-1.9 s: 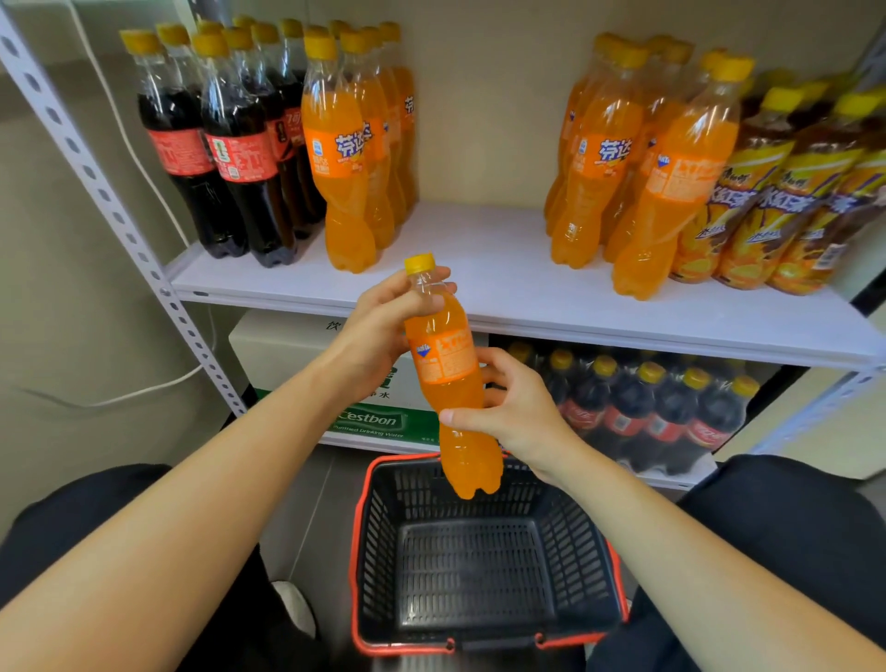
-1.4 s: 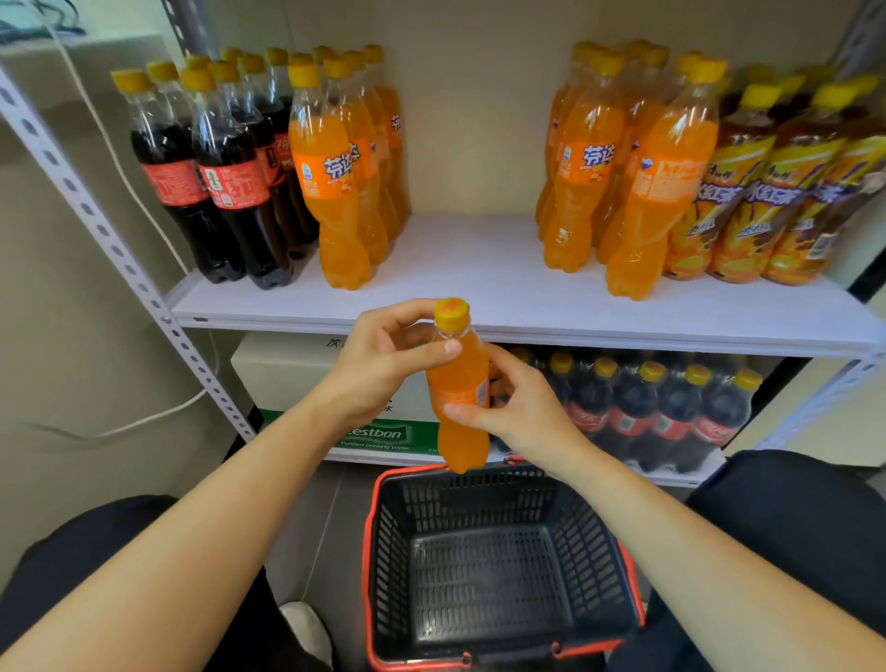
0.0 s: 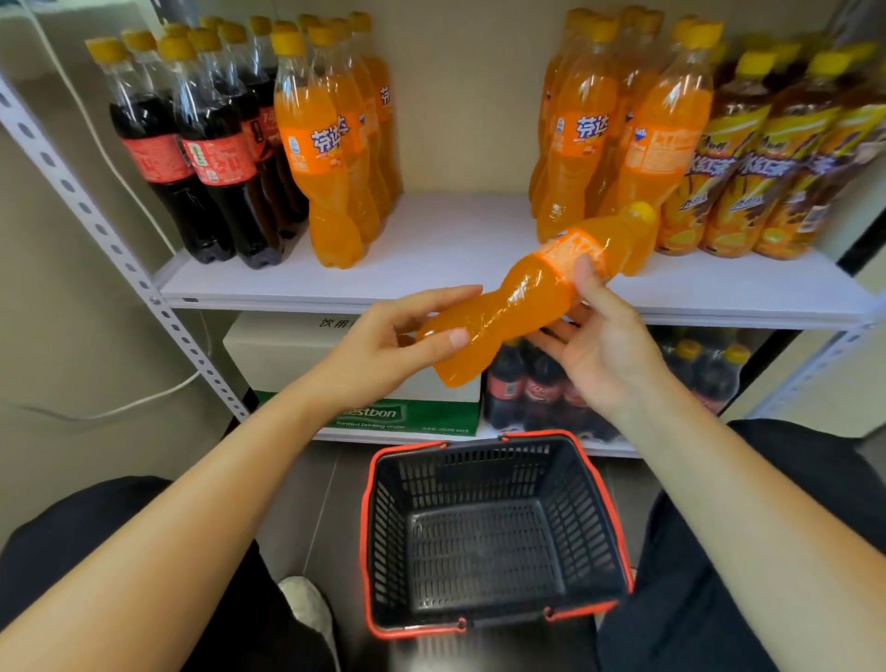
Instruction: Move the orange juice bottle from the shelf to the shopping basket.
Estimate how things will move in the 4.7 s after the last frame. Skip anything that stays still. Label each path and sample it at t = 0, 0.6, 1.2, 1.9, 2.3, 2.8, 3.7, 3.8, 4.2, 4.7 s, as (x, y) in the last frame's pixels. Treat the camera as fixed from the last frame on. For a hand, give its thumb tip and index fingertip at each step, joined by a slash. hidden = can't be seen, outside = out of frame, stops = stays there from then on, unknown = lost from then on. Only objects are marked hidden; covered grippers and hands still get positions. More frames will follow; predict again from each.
orange soda bottle with yellow cap: (537, 291) (542, 298) (505, 276) (436, 133) (411, 119) (419, 112) stops
orange soda bottle with yellow cap: (577, 136) (577, 136) (577, 136) (577, 136) (559, 141) (560, 140) (476, 237) (490, 260) (515, 284) (509, 299)
left hand: (464, 335)/(477, 285) (465, 300)/(487, 257) (499, 348)/(481, 316) (450, 191)/(429, 170) (435, 166)/(407, 154) (448, 178)/(414, 151) (480, 269)/(477, 247) (500, 297)/(485, 270) (488, 345)/(508, 342) (529, 362)/(498, 345)
right hand: (574, 262)/(550, 265) (608, 250)/(536, 271) (521, 260)/(519, 241) (522, 222)/(579, 180) (520, 221)/(550, 194) (521, 220)/(546, 187) (503, 235)/(506, 215) (500, 227)/(499, 211) (539, 225)/(527, 211) (523, 236)/(517, 239)

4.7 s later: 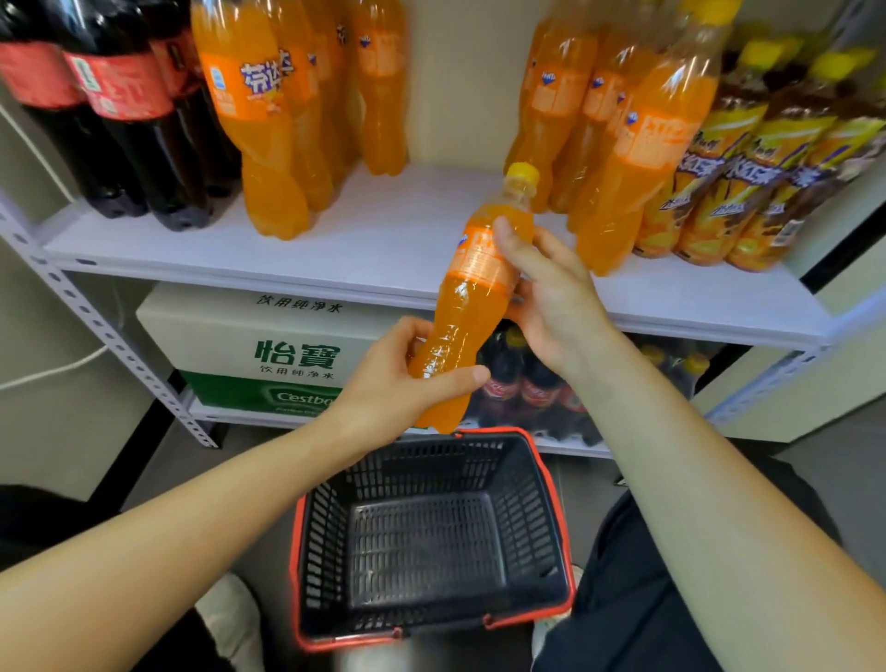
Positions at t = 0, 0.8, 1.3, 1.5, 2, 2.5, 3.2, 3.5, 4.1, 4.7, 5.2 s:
orange soda bottle with yellow cap: (472, 298) (467, 302) (465, 306) (454, 299) (447, 274) (462, 278) (461, 272) (429, 209) (373, 107) (374, 79) (375, 75)
orange soda bottle with yellow cap: (554, 97) (554, 97) (554, 97) (554, 97) (554, 97) (554, 97) (554, 97) (554, 97) (557, 89) (546, 97) (522, 141)
left hand: (489, 372)/(456, 346) (490, 375)/(475, 351) (475, 361)/(477, 330) (450, 310)/(479, 323) (441, 252)/(484, 272) (460, 340)/(451, 276) (455, 332)/(430, 256) (437, 278)/(410, 218) (399, 180)/(347, 129) (396, 139)/(356, 110) (419, 208)/(398, 189)
right hand: (494, 225)/(487, 226) (503, 225)/(483, 221) (496, 226)/(465, 223) (481, 245)/(474, 219) (483, 241)/(468, 222) (512, 210)/(545, 150) (527, 221)/(533, 172) (471, 269)/(479, 211) (502, 202)/(550, 161) (503, 170)/(542, 160) (481, 222)/(488, 206)

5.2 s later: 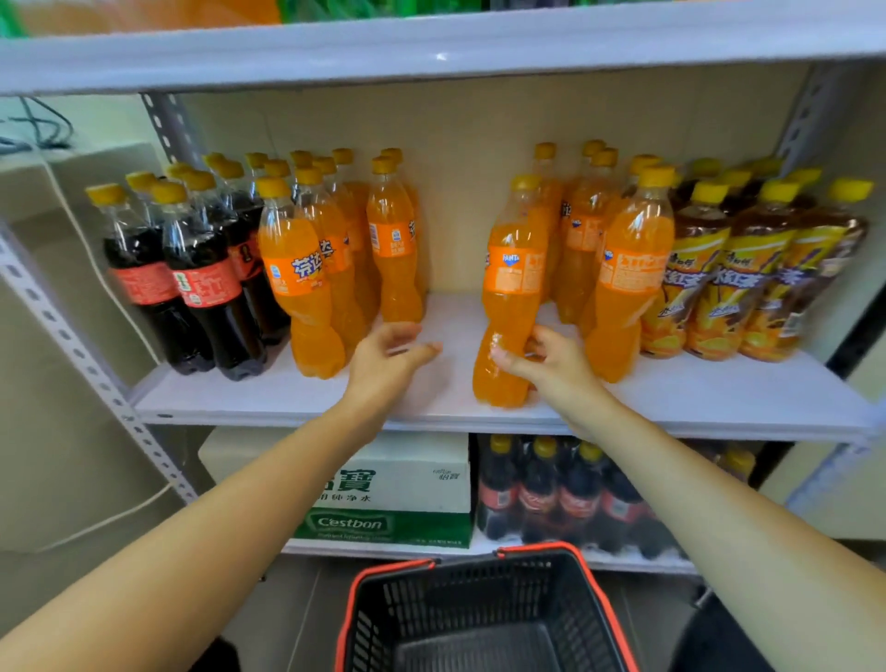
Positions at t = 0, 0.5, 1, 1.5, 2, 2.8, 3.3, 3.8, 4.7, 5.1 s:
orange soda bottle with yellow cap: (512, 291) (482, 410) (474, 460) (480, 472) (490, 456) (493, 461) (486, 464) (468, 476) (422, 391) (408, 386)
left hand: (436, 343)/(417, 327) (463, 486)/(463, 421) (471, 533)/(464, 468) (498, 525)/(503, 489) (479, 487)/(494, 463) (497, 513)/(488, 466) (487, 513)/(487, 472) (458, 521)/(439, 458) (437, 419)/(441, 406) (428, 365)/(439, 376)
right hand: (490, 350)/(496, 334) (486, 413)/(476, 400) (510, 378)/(497, 381) (512, 390)/(501, 372) (514, 388)/(513, 361) (509, 390)/(510, 361) (512, 378)/(508, 365) (526, 426)/(523, 387) (484, 456)/(476, 406) (448, 477)/(469, 398)

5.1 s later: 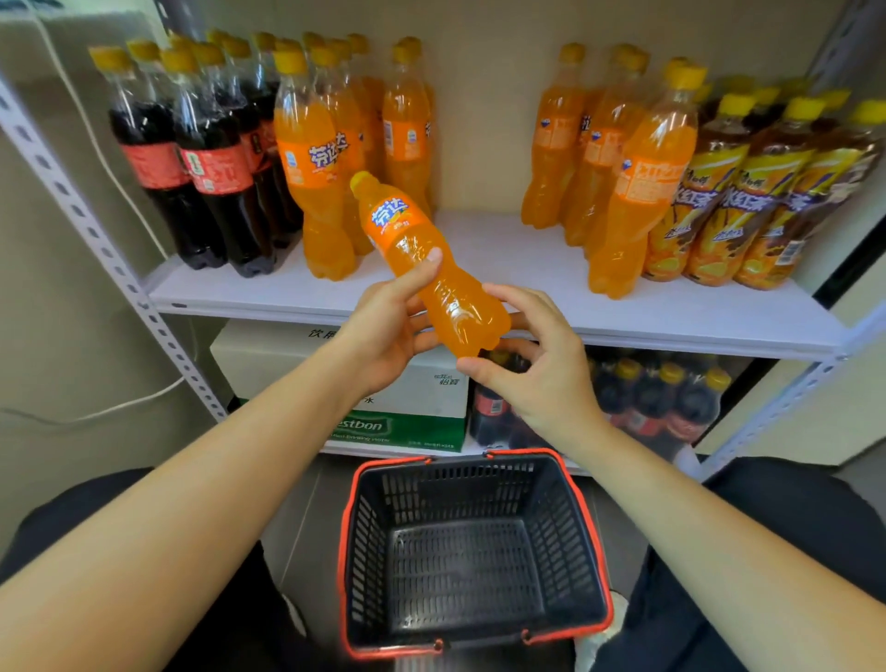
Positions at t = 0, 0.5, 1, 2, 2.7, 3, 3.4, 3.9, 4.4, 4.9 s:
orange soda bottle with yellow cap: (429, 266) (424, 253) (408, 221) (400, 162) (391, 157) stops
orange soda bottle with yellow cap: (555, 137) (555, 137) (555, 137) (551, 132) (527, 147) (506, 180) (459, 260) (455, 315) (485, 324) (496, 321)
left hand: (444, 257)/(452, 273) (448, 258)/(445, 263) (442, 259)/(415, 245) (420, 199)/(388, 179) (407, 232)/(376, 200) (442, 246)/(436, 230) (467, 283)/(474, 260) (473, 354)/(452, 312) (481, 394)/(491, 369) (502, 390)/(476, 357)
right hand: (459, 358)/(482, 288) (480, 345)/(493, 285) (540, 289)/(473, 315) (512, 207)/(549, 178) (506, 197)/(527, 188) (489, 238)/(501, 222) (455, 328)/(474, 289) (494, 311)/(492, 292) (510, 294)/(506, 280) (520, 285)/(505, 280)

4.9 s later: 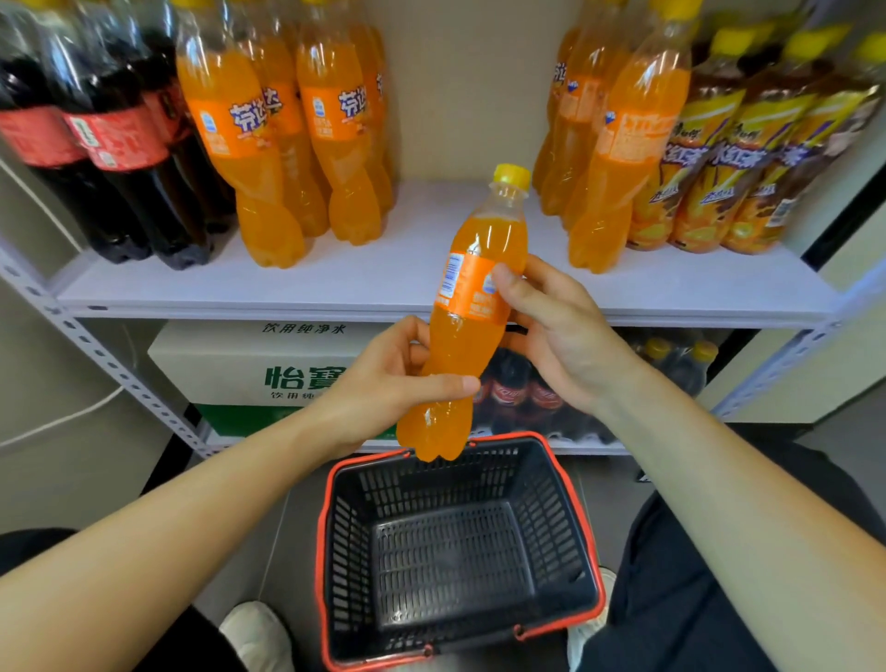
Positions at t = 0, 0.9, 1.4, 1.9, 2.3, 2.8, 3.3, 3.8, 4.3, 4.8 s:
orange soda bottle with yellow cap: (468, 313) (466, 306) (467, 322) (458, 322) (461, 332) (436, 298) (363, 227) (370, 222) (362, 171) (318, 140)
left hand: (480, 390)/(449, 350) (472, 369)/(456, 331) (469, 390)/(441, 332) (439, 380)/(408, 319) (451, 385)/(433, 335) (433, 343)/(436, 322) (390, 261)/(393, 252) (399, 269)/(394, 250) (391, 248)/(350, 216) (363, 187)/(305, 166)
right hand: (495, 267)/(477, 261) (518, 253)/(497, 250) (539, 265)/(526, 224) (544, 271)/(544, 240) (561, 245)/(567, 232) (504, 292)/(511, 226) (447, 334)/(413, 351) (441, 341)/(416, 349) (509, 277)/(520, 255) (563, 223)/(612, 210)

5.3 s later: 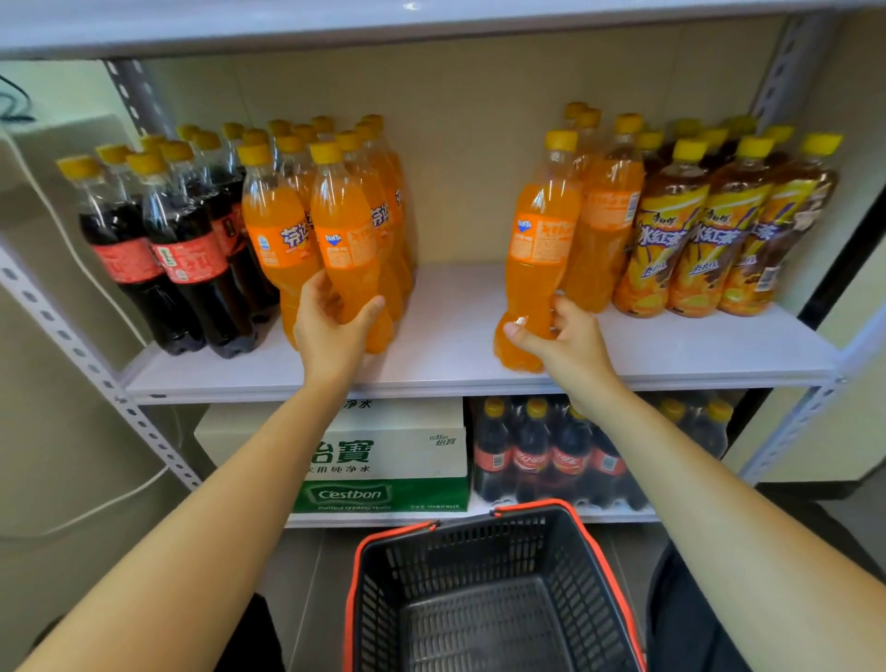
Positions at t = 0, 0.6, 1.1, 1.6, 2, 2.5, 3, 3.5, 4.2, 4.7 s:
orange soda bottle with yellow cap: (540, 252) (455, 335) (445, 379) (469, 389) (490, 378) (497, 385) (491, 415) (491, 435) (489, 389) (468, 342)
left hand: (380, 298)/(333, 273) (440, 352)/(443, 317) (449, 401)/(443, 337) (491, 423)/(458, 350) (481, 431)/(479, 404) (483, 431)/(489, 416) (493, 469)/(467, 422) (489, 491)/(449, 430) (489, 434)/(470, 403) (475, 325)/(474, 336)
right hand: (506, 325)/(524, 297) (449, 416)/(449, 368) (453, 426)/(447, 403) (490, 362)/(479, 345) (517, 327)/(499, 324) (532, 321)/(507, 313) (546, 322)/(543, 288) (563, 343)/(546, 327) (539, 363)/(538, 310) (518, 419)/(488, 413)

